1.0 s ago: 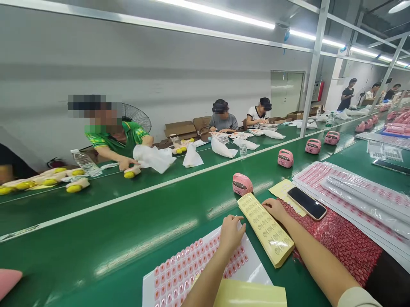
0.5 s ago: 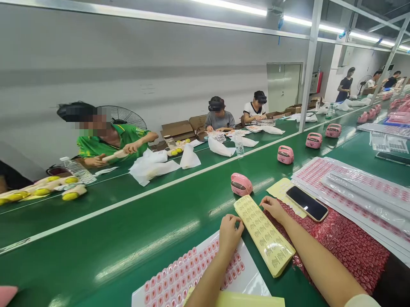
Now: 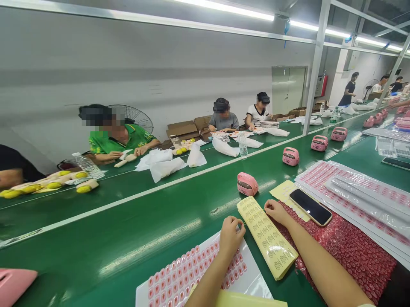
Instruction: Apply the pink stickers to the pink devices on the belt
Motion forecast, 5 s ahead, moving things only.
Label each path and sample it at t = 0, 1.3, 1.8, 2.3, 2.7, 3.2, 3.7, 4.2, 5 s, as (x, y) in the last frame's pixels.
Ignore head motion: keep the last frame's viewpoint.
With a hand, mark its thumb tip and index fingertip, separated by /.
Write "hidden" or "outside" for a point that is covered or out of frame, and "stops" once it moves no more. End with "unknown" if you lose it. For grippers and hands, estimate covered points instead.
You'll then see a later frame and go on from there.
yellow label sheet, mostly peeled: (237, 301) outside outside (264, 254) (251, 198) (227, 224) stops
white sheet of pink stickers: (195, 277) (195, 277) (195, 277) (195, 277) outside (212, 306) (218, 300) (208, 303) (208, 303)
left hand: (241, 225)/(244, 226) outside unknown
right hand: (266, 209)/(266, 210) (247, 305)/(243, 290) outside (276, 254)/(279, 261) (260, 199)/(260, 204) (237, 221)/(236, 222) (239, 237)/(238, 236) unknown

